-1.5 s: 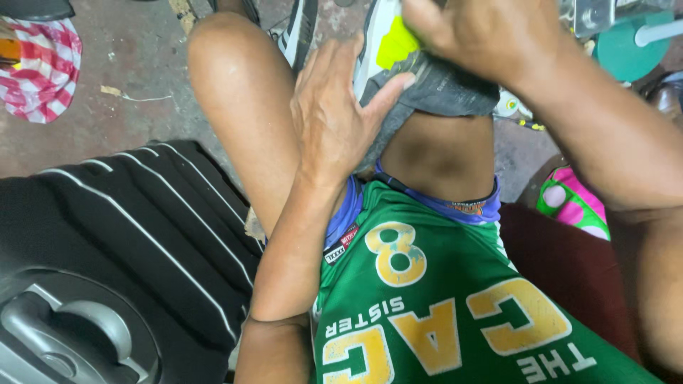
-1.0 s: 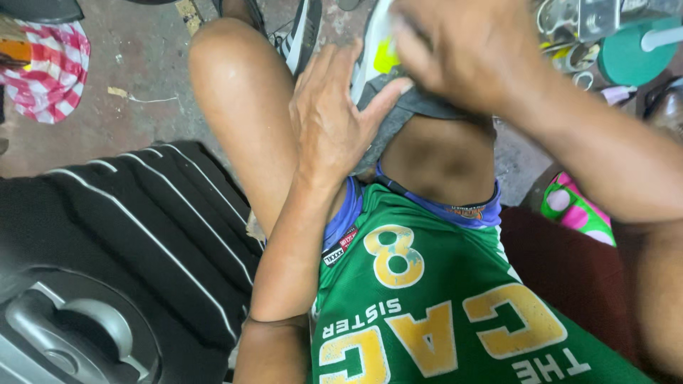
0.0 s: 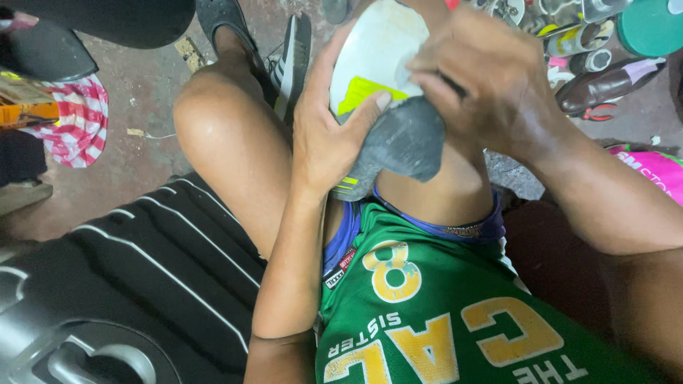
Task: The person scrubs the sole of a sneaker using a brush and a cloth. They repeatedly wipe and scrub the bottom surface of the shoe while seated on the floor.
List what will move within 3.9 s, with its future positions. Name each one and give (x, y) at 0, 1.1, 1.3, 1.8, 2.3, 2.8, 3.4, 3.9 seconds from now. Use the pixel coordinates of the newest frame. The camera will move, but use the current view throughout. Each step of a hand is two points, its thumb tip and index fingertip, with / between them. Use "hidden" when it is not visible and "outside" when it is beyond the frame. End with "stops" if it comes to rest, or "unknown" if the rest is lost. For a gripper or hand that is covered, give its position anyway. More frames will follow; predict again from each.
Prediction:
gray sneaker with white and neon yellow sole: (376, 105) (402, 90) (398, 78) (386, 45) (367, 73) (386, 41) stops
small gray cloth: (407, 73) hidden hidden hidden (458, 53) (436, 64) stops
left hand: (383, 101)/(349, 35) (366, 92)/(342, 46) (353, 84)/(335, 50) (363, 47)/(352, 29) (361, 90)/(351, 74) (433, 63)/(433, 67) (421, 75)/(418, 69) (430, 68)/(426, 56)
right hand: (424, 74)/(427, 67) (561, 8)/(550, 9) (582, 26)/(572, 28) (557, 38)/(556, 39) (467, 53)/(467, 51) (431, 61)/(431, 58) (434, 47)/(433, 42) (433, 65)/(428, 64)

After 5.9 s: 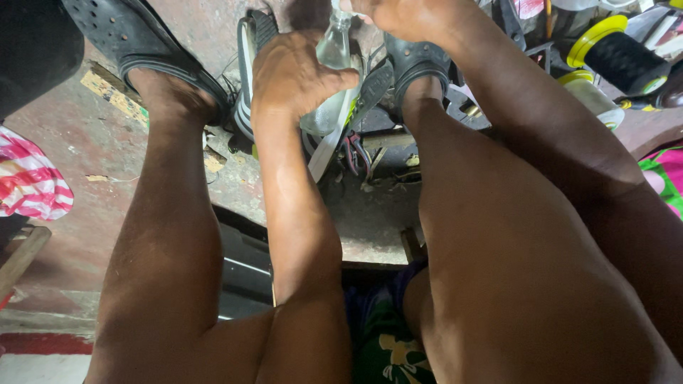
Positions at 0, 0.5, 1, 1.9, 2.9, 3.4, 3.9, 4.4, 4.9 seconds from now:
small gray cloth: hidden hidden (421, 11) (539, 46) outside outside outside outside outside
small clear glass bottle: (331, 64) (319, 40) (290, 19) (259, 37) stops
left hand: (353, 78)/(321, 43) (336, 55)/(308, 26) (320, 12)/outside (344, 78)/(319, 58) outside outside outside outside outside

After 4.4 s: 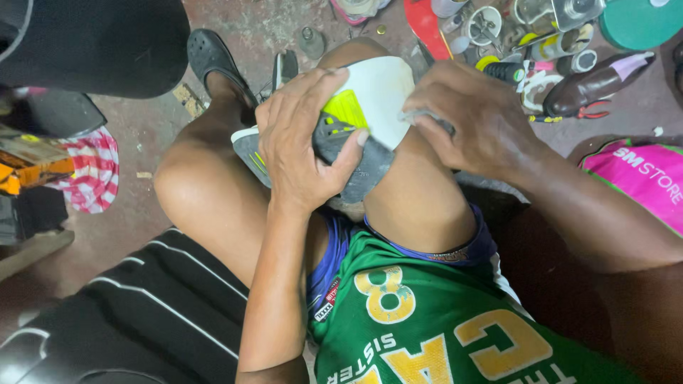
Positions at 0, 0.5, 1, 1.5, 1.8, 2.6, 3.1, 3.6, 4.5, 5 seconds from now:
gray sneaker with white and neon yellow sole: (350, 123) (353, 131) (372, 134) (383, 138) (415, 125) (449, 108) (441, 119) (410, 136) (312, 145) (290, 152)
small gray cloth: (416, 115) (407, 116) (409, 84) (411, 149) (413, 109) (409, 108) (398, 75) (392, 68) (379, 70) (384, 132)
left hand: (363, 133)/(336, 75) (362, 135)/(333, 77) (365, 131)/(334, 77) (360, 134)/(333, 77) (362, 139)/(339, 75) (383, 158)/(345, 81) (384, 158)/(344, 83) (390, 154)/(343, 80) (371, 171)/(330, 81) (373, 166)/(314, 72)
right hand: (412, 122)/(412, 106) (402, 121)/(405, 106) (411, 91)/(416, 80) (410, 148)/(414, 135) (406, 111)/(414, 102) (400, 108)/(414, 101) (393, 83)/(403, 73) (391, 77)/(400, 65) (384, 93)/(391, 82) (376, 132)/(385, 126)

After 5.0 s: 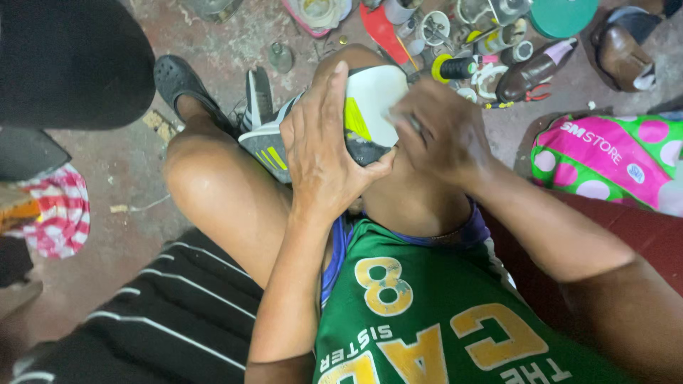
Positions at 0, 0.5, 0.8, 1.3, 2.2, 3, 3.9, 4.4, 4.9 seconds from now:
small gray cloth: (397, 115) (391, 117) (355, 78) (389, 85) (391, 92) (387, 84) (391, 93) (380, 59) (378, 57)
left hand: (388, 148)/(337, 63) (388, 145)/(337, 63) (391, 148)/(334, 63) (397, 138)/(348, 57) (389, 128)/(339, 67) (389, 135)/(339, 68) stops
right hand: (389, 116)/(398, 110) (394, 124)/(394, 110) (365, 85)/(372, 70) (387, 91)/(394, 76) (390, 98)/(396, 88) (390, 93)/(396, 84) (395, 105)/(401, 95) (388, 79)/(375, 56) (385, 86)/(390, 79)

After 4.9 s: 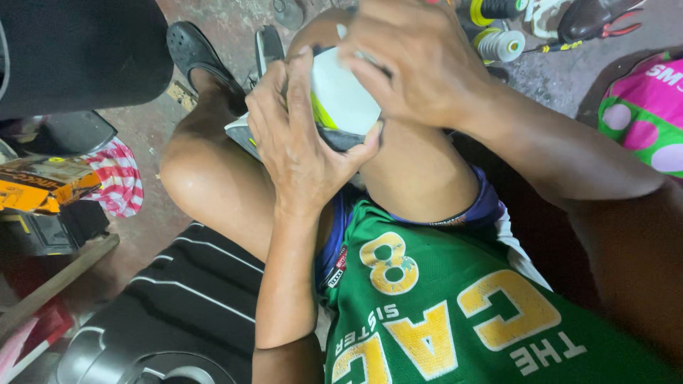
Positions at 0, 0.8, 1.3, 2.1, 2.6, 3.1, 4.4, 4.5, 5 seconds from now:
small gray cloth: (346, 38) (364, 92) (373, 92) (375, 38) (374, 84) (375, 87) (375, 67) (367, 73) (357, 65)
right hand: (358, 72)/(363, 63) (376, 103)/(365, 85) (366, 93)/(376, 87) (382, 42)/(373, 34) (380, 99)/(386, 91) (378, 99)/(386, 93) (374, 77)/(376, 62) (364, 84)/(366, 69) (361, 82)/(363, 68)

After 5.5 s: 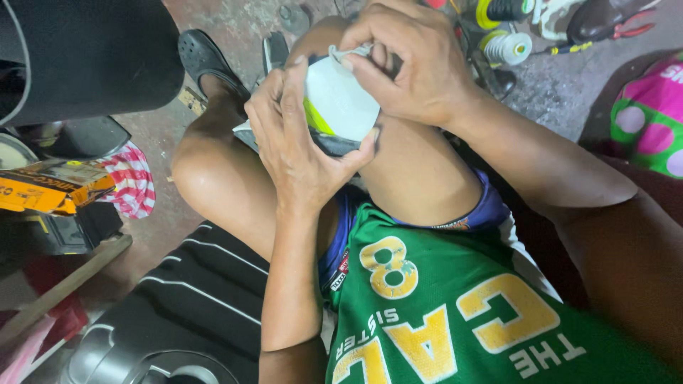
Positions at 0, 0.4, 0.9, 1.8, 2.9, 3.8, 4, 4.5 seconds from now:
gray sneaker with white and neon yellow sole: (329, 111) (320, 108) (332, 106) (316, 98) (307, 105) (311, 98) stops
small gray cloth: (346, 53) (366, 78) (359, 128) (342, 87) hidden (387, 71) (323, 38) (334, 49)
left hand: (376, 126)/(299, 67) (369, 125)/(292, 64) (361, 145)/(292, 61) (365, 134)/(284, 76) (365, 128)/(286, 79) (359, 134)/(288, 91) (360, 134)/(287, 88) (363, 130)/(289, 81)
right hand: (360, 61)/(362, 53) (364, 82)/(367, 75) (372, 131)/(365, 119) (354, 89)/(343, 81) unknown

